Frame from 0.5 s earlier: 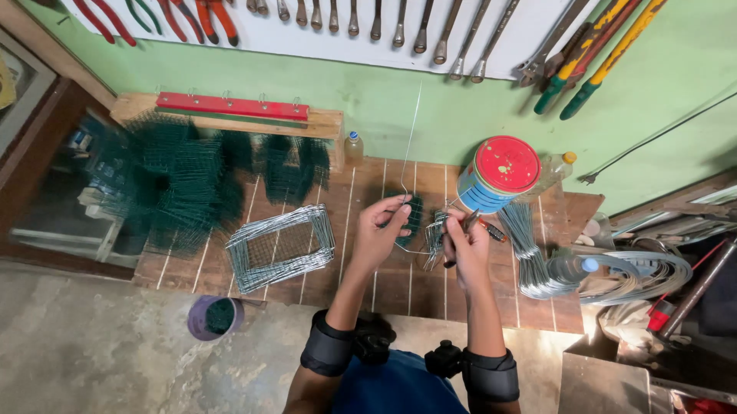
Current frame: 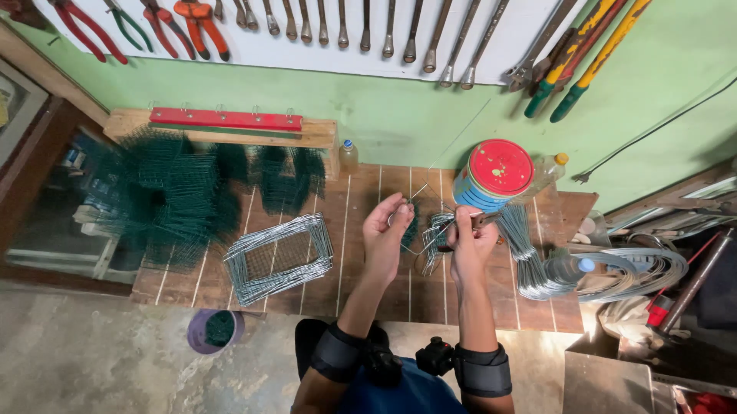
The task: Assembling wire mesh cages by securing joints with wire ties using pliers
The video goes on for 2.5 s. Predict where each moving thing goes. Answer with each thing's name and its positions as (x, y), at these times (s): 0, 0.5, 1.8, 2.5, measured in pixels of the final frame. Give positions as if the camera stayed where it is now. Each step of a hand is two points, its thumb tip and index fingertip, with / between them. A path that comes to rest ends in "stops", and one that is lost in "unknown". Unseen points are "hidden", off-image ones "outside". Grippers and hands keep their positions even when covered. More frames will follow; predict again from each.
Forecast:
pliers: (480, 220) (453, 226) (481, 224) (466, 213)
bent wire piece with long rod: (412, 195) (399, 188) (419, 178) (431, 198)
left hand: (403, 209)/(401, 194) (375, 208)/(371, 195) (393, 194)/(380, 184) (395, 219)/(386, 222)
right hand: (462, 210)/(459, 213) (436, 214)/(434, 212) (474, 209)/(465, 207) (453, 205)/(445, 212)

